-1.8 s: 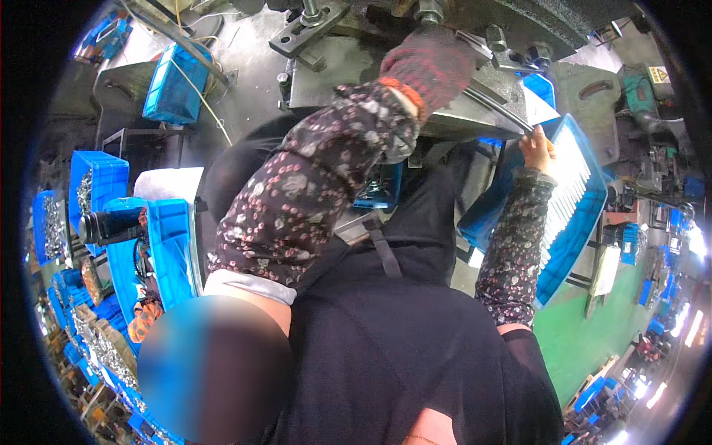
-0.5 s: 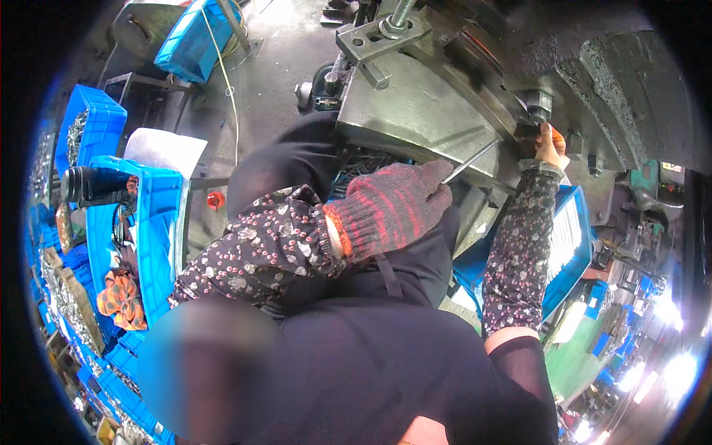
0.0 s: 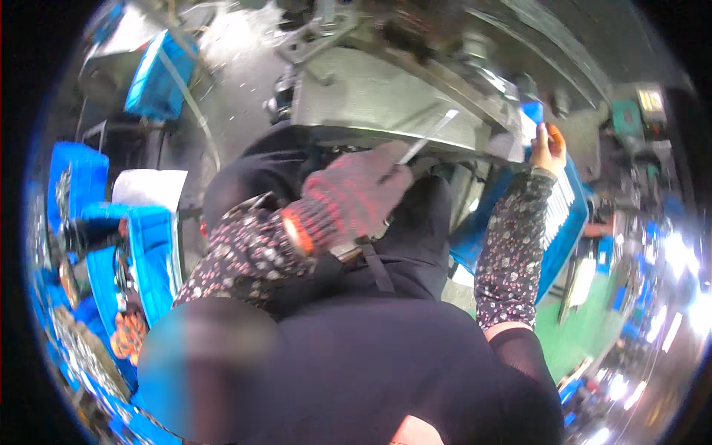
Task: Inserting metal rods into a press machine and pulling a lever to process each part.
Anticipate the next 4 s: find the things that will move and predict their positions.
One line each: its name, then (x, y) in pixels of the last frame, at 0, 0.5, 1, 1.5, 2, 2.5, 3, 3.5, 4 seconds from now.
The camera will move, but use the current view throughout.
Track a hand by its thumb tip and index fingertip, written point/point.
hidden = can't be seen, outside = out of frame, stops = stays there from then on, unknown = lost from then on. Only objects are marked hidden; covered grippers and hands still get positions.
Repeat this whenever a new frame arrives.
thin metal pick tool: (427, 138) (430, 152) (435, 146) (423, 80) (426, 80) (418, 86) (409, 93) (413, 109) (422, 114)
long shiny metal blank: hidden hidden (514, 229) (575, 194) (460, 120) (476, 126) (496, 97) hidden hidden
left hand: (401, 188)/(405, 171) (395, 187)/(392, 169) (398, 172)/(403, 161) (380, 129)/(383, 107) (403, 119)/(397, 109) (454, 119)/(467, 103) (383, 138)/(379, 131) (392, 152)/(388, 135) (398, 166)/(400, 140)
right hand: (538, 126)/(546, 126) (530, 256)/(537, 263) (533, 249)/(531, 256) (597, 227)/(592, 231) (501, 156)/(497, 158) (516, 155)/(511, 156) (530, 126)/(527, 123) (507, 85)/(507, 85) (505, 86)/(507, 89)

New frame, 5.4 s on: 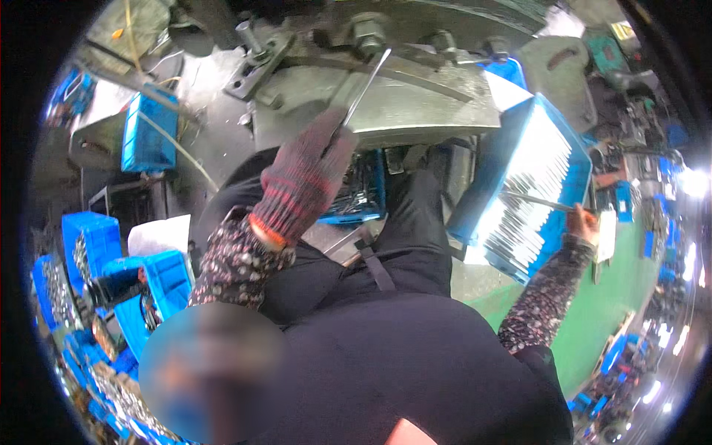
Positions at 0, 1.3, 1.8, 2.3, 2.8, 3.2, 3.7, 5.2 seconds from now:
thin metal pick tool: (366, 88) hidden (348, 93) (369, 106) (366, 110) (368, 111) (369, 107) (370, 73)
long shiny metal blank: (538, 201) (470, 103) (449, 52) (455, 55) (458, 56) hidden hidden hidden
left hand: (348, 142)/(347, 122) (412, 96)/(414, 84) (336, 147)/(340, 131) (355, 164)/(355, 135) (352, 167)/(351, 138) (356, 167)/(349, 137) (348, 166)/(346, 141) (363, 124)/(351, 116)
right hand: (580, 203)/(577, 211) (505, 118)/(503, 123) (473, 54)/(475, 52) (472, 60)/(470, 52) (460, 51)/(471, 46) (456, 53)/(467, 51) (460, 61)/(480, 64) (514, 124)/(514, 133)

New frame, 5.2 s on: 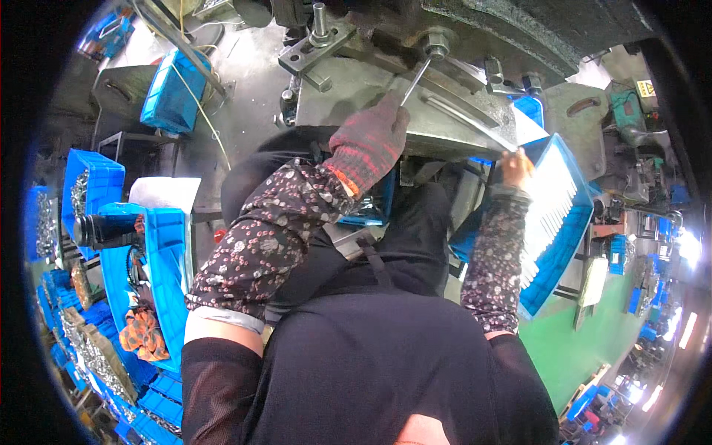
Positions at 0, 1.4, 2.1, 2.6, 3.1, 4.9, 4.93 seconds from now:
thin metal pick tool: (415, 81) (390, 132) (412, 120) (415, 121) (413, 121) (416, 76) (416, 75)
long shiny metal blank: (471, 122) (498, 91) (485, 80) (481, 77) (477, 73) hidden hidden
left hand: (399, 125)/(388, 116) (350, 173)/(345, 160) (393, 159)/(388, 146) (392, 159)/(386, 142) (393, 157)/(389, 144) (398, 115)/(396, 118) (399, 115)/(398, 115)
right hand: (529, 157)/(527, 164) (541, 122)/(535, 120) (501, 83)/(500, 88) (494, 81)/(498, 85) (489, 77)/(504, 76) (555, 165)/(553, 164) (550, 160)/(548, 160)

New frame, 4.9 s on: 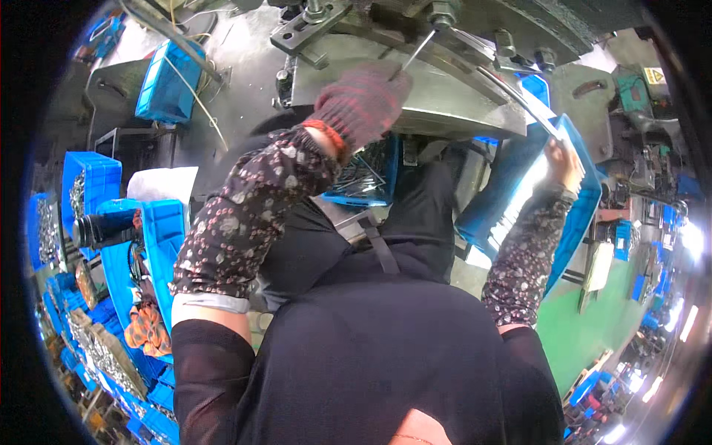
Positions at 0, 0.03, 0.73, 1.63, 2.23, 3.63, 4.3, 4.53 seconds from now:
thin metal pick tool: (418, 51) (418, 50) (421, 62) (406, 76) (418, 82) (420, 88) (422, 96) (417, 94)
long shiny metal blank: (520, 101) (515, 97) (470, 100) (493, 60) (478, 45) (480, 46) (469, 40) hidden
left hand: (400, 91)/(398, 95) (401, 92)/(400, 92) (411, 108)/(403, 102) (393, 116)/(391, 101) (403, 126)/(406, 103) (406, 132)/(403, 108) (402, 135)/(399, 118) (393, 138)/(390, 119)
right hand: (564, 146)/(563, 145) (559, 141)/(557, 141) (516, 132)/(514, 136) (529, 78)/(524, 79) (509, 52)/(511, 66) (508, 55)/(506, 60) (495, 55)/(505, 58) (534, 97)/(538, 99)

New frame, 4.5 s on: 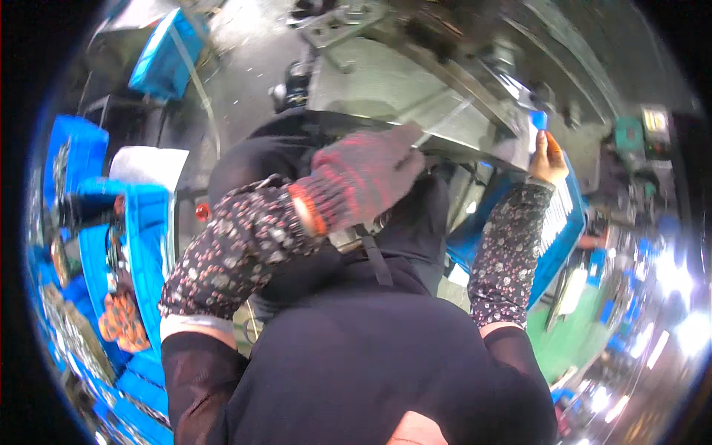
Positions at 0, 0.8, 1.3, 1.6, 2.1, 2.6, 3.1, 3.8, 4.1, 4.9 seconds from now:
thin metal pick tool: (443, 122) (436, 136) (457, 104) (453, 83) (461, 105) (462, 99) (489, 106) (452, 159) (466, 158) (469, 173)
long shiny metal blank: hidden hidden (572, 217) (527, 146) (483, 146) (484, 157) (503, 142) (515, 107) hidden hidden
left hand: (412, 163)/(409, 141) (401, 166)/(397, 149) (428, 132)/(422, 117) (431, 130)/(427, 112) (450, 138)/(439, 132) (439, 156)/(440, 141) (472, 149)/(479, 138) (429, 196)/(428, 185) (442, 199)/(440, 174) (446, 214)/(440, 184)
right hand: (540, 133)/(543, 135) (525, 254)/(525, 260) (594, 247)/(590, 251) (562, 189)/(559, 187) (520, 186)/(518, 189) (520, 196)/(517, 198) (537, 188)/(534, 189) (533, 115)/(533, 119) (532, 109)/(530, 112) (527, 125)/(528, 115)

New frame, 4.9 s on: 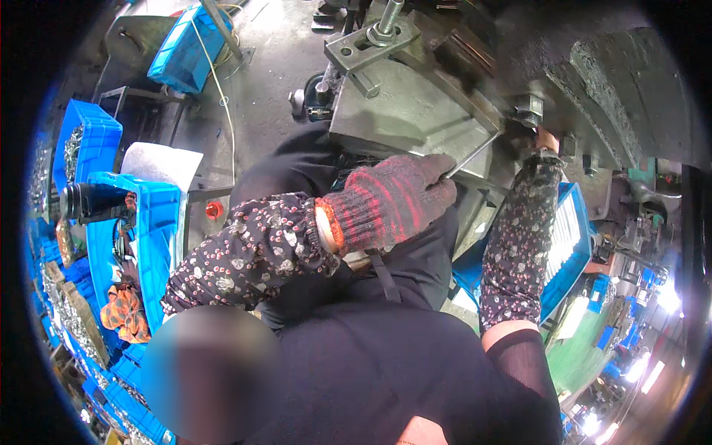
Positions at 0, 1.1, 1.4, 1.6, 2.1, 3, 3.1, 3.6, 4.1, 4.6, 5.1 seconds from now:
thin metal pick tool: (473, 155) (448, 99) (466, 69) (455, 65) (457, 62) (452, 81) (442, 75) (462, 97) (471, 106) (435, 95) (424, 82)
long shiny metal blank: hidden hidden (528, 239) (569, 222) (485, 112) (524, 102) (532, 103) (516, 86) (524, 89) hidden hidden
left hand: (448, 191)/(444, 166) (416, 119)/(420, 110) (431, 97)/(434, 92) (434, 85)/(430, 86) (439, 88)/(434, 83) (425, 110)/(420, 103) (419, 102)/(416, 97) (438, 132)/(437, 117) (438, 147)/(444, 127) (402, 110)/(404, 105) (393, 99)/(394, 93)
right hand: (536, 133)/(537, 123) (521, 254)/(522, 265) (547, 253)/(546, 260) (590, 243)/(585, 248) (519, 150)/(517, 156) (552, 148)/(548, 147) (551, 127)/(545, 125) (528, 90)/(533, 87) (542, 98)/(545, 103) (537, 221)/(538, 226) (527, 234)/(527, 246)

